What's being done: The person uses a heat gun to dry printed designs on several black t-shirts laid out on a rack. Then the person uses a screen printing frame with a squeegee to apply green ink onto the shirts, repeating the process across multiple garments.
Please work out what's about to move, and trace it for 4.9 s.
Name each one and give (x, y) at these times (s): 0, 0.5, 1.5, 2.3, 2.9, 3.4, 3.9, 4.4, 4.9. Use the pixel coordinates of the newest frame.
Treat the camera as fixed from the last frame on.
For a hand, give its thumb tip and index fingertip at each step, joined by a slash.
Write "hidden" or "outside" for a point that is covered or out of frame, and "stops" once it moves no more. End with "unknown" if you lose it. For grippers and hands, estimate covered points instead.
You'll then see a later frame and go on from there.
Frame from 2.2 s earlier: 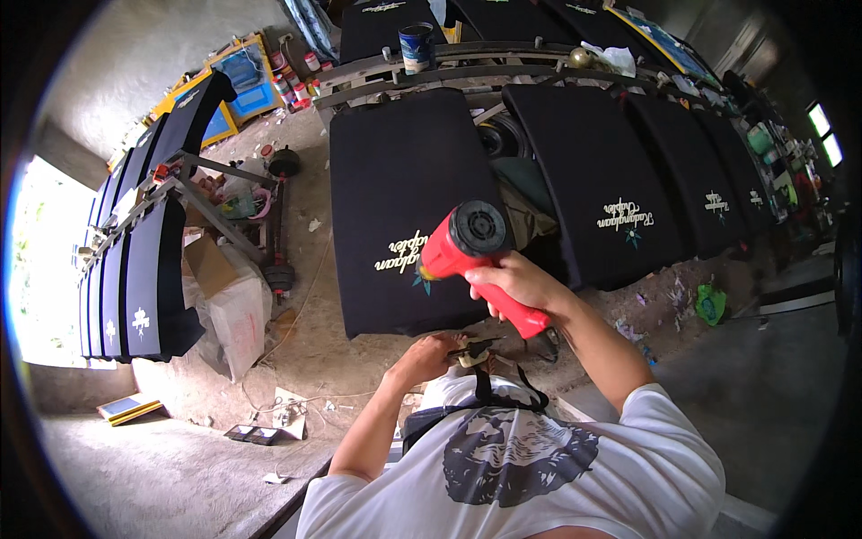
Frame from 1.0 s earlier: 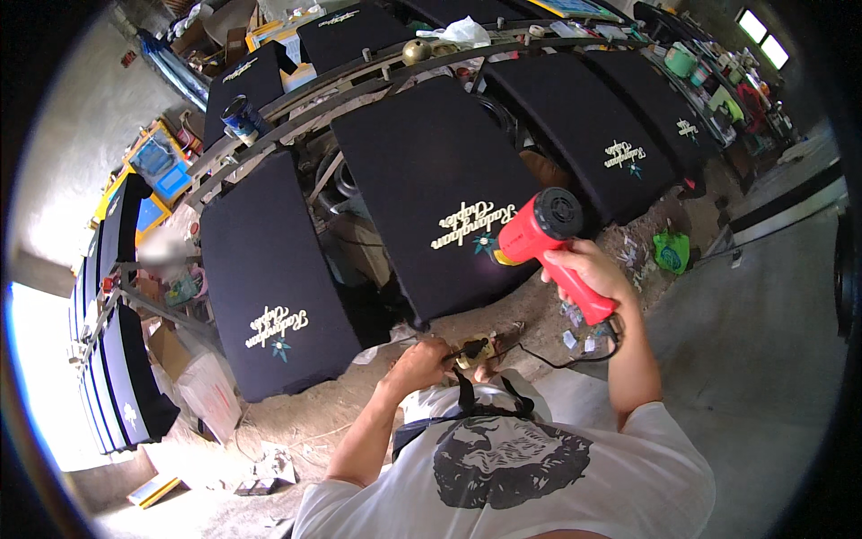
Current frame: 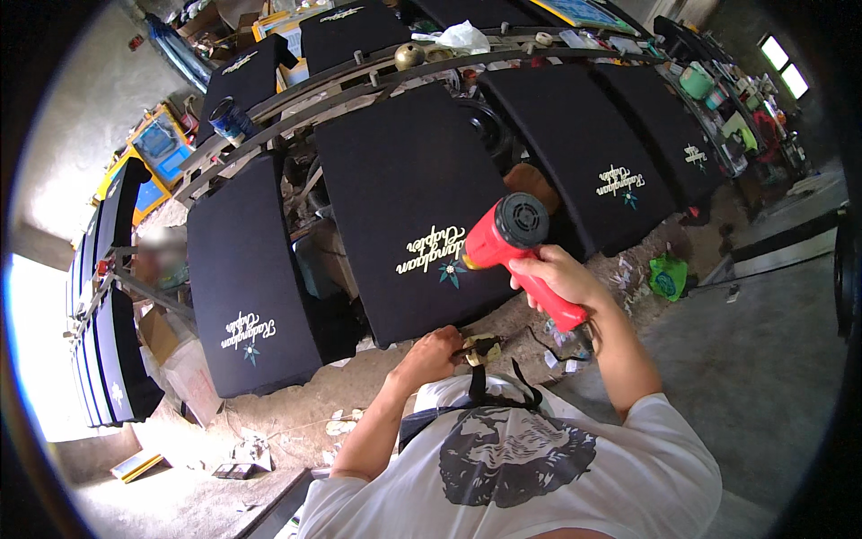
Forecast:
red heat gun: (512, 243) (493, 249) (696, 190) (683, 173) (687, 168) (740, 159) stops
beige extension socket with cord: (482, 350) (488, 335) (633, 277) (649, 249) (659, 250) (699, 230) (714, 213) (712, 212) (709, 223)
left hand: (457, 360)/(462, 347) (467, 347)/(474, 335) (619, 282)/(623, 269) (646, 253)/(646, 244) (651, 251)/(651, 245) (695, 231)/(692, 222) (712, 214)/(710, 210) (709, 214)/(708, 208) (706, 224)/(701, 222)
right hand: (512, 267)/(509, 271) (504, 267)/(502, 275) (701, 198)/(690, 204) (690, 183)/(681, 190) (697, 180)/(686, 186) (743, 162)/(736, 167) stops

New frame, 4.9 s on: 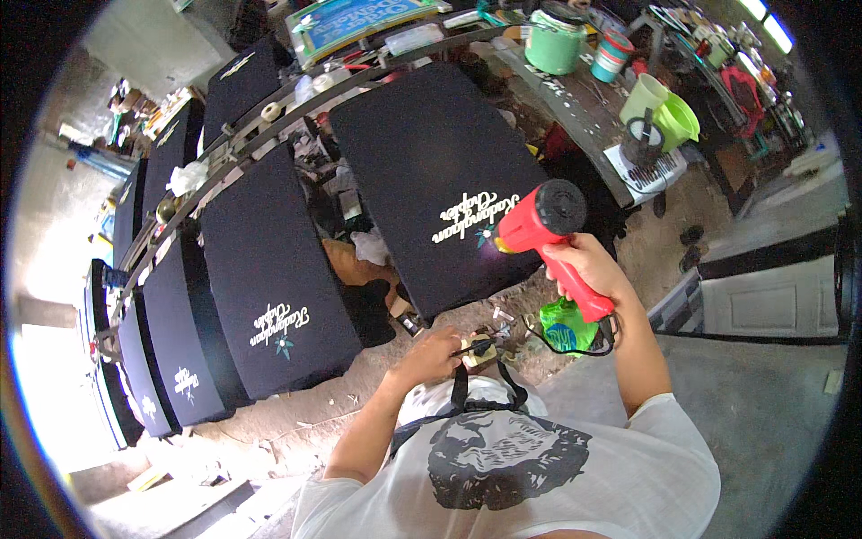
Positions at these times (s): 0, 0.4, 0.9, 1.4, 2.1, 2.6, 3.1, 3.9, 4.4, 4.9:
red heat gun: (545, 229) (395, 325) (243, 445) (193, 464) (156, 464) (131, 436) (111, 394) (93, 335) (101, 300) (90, 294)
beige extension socket with cord: (478, 352) (425, 404) (319, 479) (264, 492) (184, 500) (148, 483) (112, 433) (84, 327) (100, 287) (45, 230)
left hand: (456, 359)/(458, 351) (397, 418)/(403, 408) (319, 499)/(319, 490) (262, 501)/(266, 501) (186, 510)/(192, 508) (150, 495)/(151, 491) (113, 443)/(115, 441) (83, 332)/(86, 332) (97, 286)/(100, 289) (51, 230)/(52, 231)
right hand: (545, 248)/(540, 252) (411, 352)/(410, 336) (252, 455)/(259, 450) (193, 466)/(203, 468) (154, 464)/(161, 469) (131, 438)/(135, 441) (113, 400)/(116, 399) (94, 340)/(97, 336) (100, 300)/(105, 299) (90, 294)/(95, 291)

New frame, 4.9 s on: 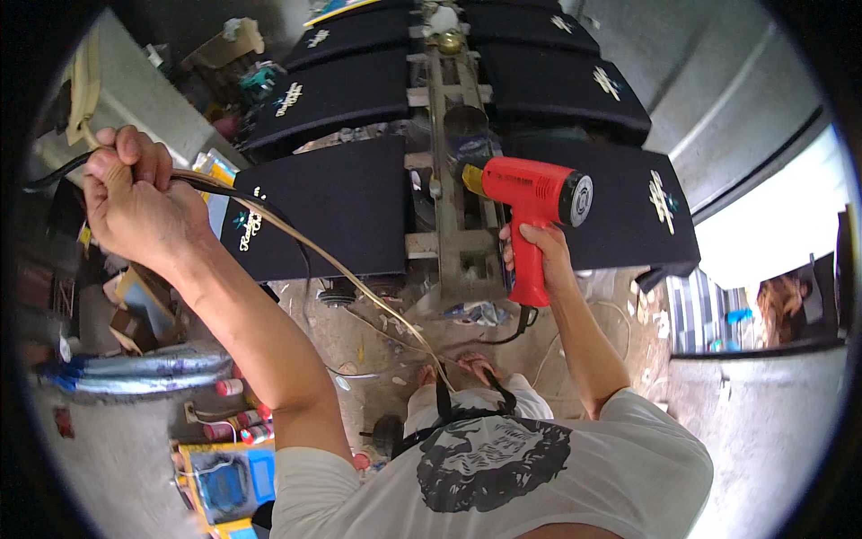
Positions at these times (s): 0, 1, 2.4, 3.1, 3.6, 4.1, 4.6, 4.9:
red heat gun: (532, 197) (513, 209) (497, 235) stops
beige extension socket with cord: (84, 84) (456, 237) (473, 261) (473, 261) hidden hidden hidden hidden
left hand: (106, 145)/(120, 133) (450, 260)/(456, 264) (284, 382)/(286, 368) (211, 317)/(219, 308) (186, 254)/(195, 248) (185, 201)/(194, 198) (223, 114)/(232, 114) (240, 83)/(247, 83)
right hand: (523, 224)/(511, 216) (503, 228)/(502, 224) (280, 345)/(268, 329) (224, 285)/(219, 273) (204, 220)/(202, 211) (213, 180)/(216, 174) (245, 95)/(248, 90) (260, 69)/(264, 66)

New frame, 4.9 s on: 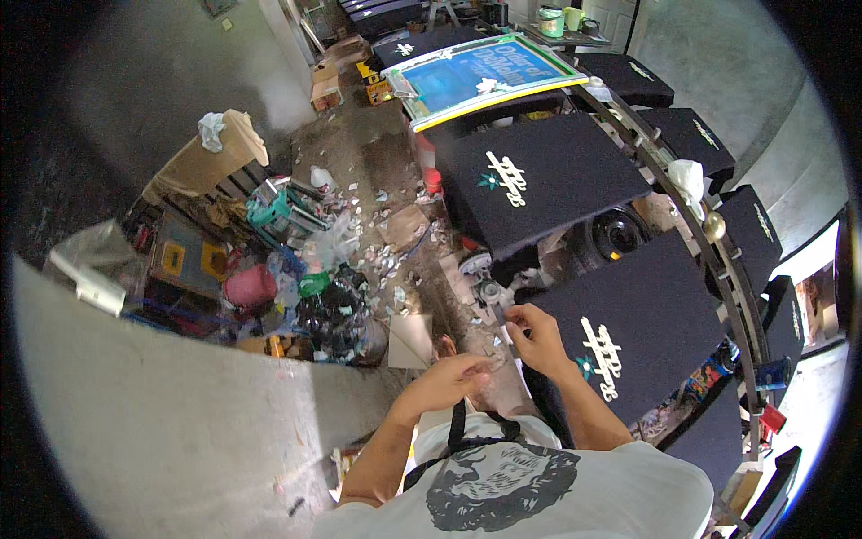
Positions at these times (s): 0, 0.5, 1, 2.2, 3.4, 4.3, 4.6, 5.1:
blue screen printing frame: (482, 75) (482, 75) (482, 75) (410, 15) (282, 52) (279, 45) stops
metal-handled squeegee: (408, 98) (408, 98) (408, 98) (370, 51) (260, 87) (257, 76) stops
left hand: (486, 378)/(491, 364) (388, 192)/(395, 190) (390, 86)/(396, 86) (356, 39)/(356, 47) (252, 76)/(251, 83) (250, 69)/(247, 73) stops
right hand: (509, 325)/(510, 313) (440, 176)/(441, 169) (450, 130)/(474, 129) (433, 43)/(429, 50) (297, 74)/(294, 79) (290, 65)/(290, 70) stops

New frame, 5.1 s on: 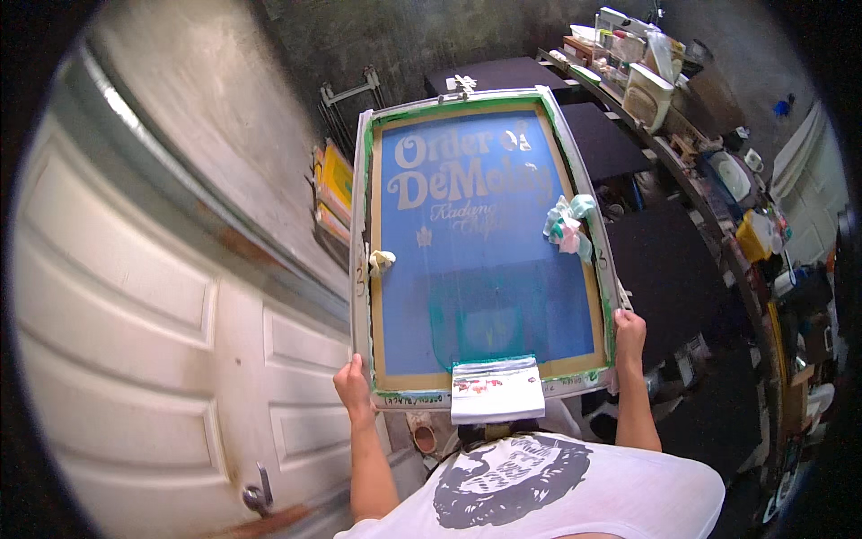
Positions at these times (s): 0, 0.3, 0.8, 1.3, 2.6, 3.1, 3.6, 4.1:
blue screen printing frame: (481, 243) (480, 239) (471, 256) (487, 248) (601, 297) (598, 292) (598, 290) (600, 285)
metal-handled squeegee: (497, 391) (498, 383) (486, 397) (503, 392) (611, 424) (609, 415) stops
left hand: (354, 354)/(362, 374) (357, 349)/(363, 369) (350, 361)/(355, 379) (362, 359)/(364, 377) (481, 400)/(487, 412) (483, 392)/(487, 408) (479, 388)/(479, 402) (480, 381)/(475, 392)
right hand: (619, 308)/(612, 319) (617, 304)/(611, 315) (609, 319)/(604, 332) (622, 311)/(618, 326) (685, 343)/(678, 352) (678, 339)/(672, 346) (679, 341)/(672, 348) (679, 334)/(674, 340)

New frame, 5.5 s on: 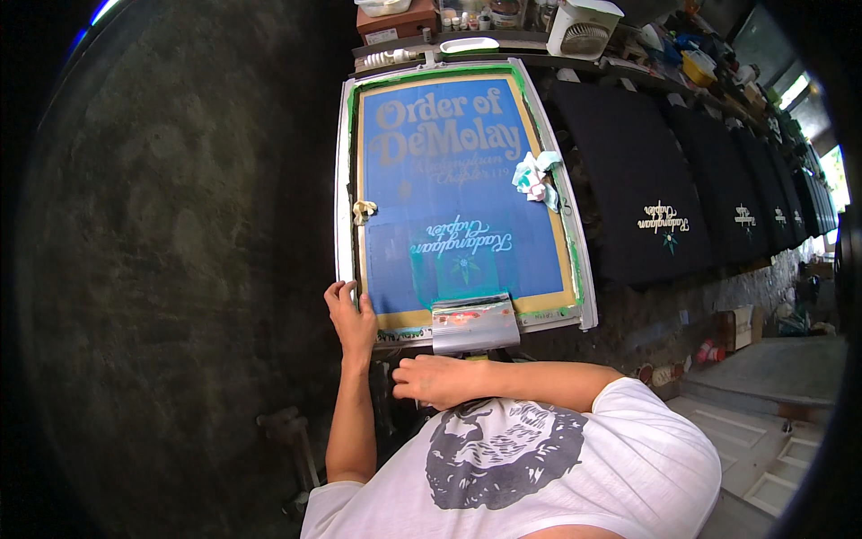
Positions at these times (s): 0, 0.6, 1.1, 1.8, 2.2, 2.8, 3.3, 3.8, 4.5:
metal-handled squeegee: (474, 325) (474, 326) (471, 313) (461, 252) (467, 309) (467, 286) (466, 297) (467, 313) (476, 327)
left hand: (362, 296)/(353, 283) (366, 311)/(357, 290) (435, 330)/(447, 307) (434, 262)/(437, 252) (437, 315)/(441, 305) (434, 291)/(440, 280) (436, 302)/(437, 293) (441, 323)/(447, 310) (361, 317)/(353, 298)
right hand: (420, 400)/(418, 395) (492, 360)/(485, 344) (506, 319)/(497, 302) (497, 250)/(492, 246) (503, 305)/(497, 301) (501, 279)/(496, 277) (501, 292)/(493, 288) (503, 315)/(494, 302) (539, 321)/(534, 293)

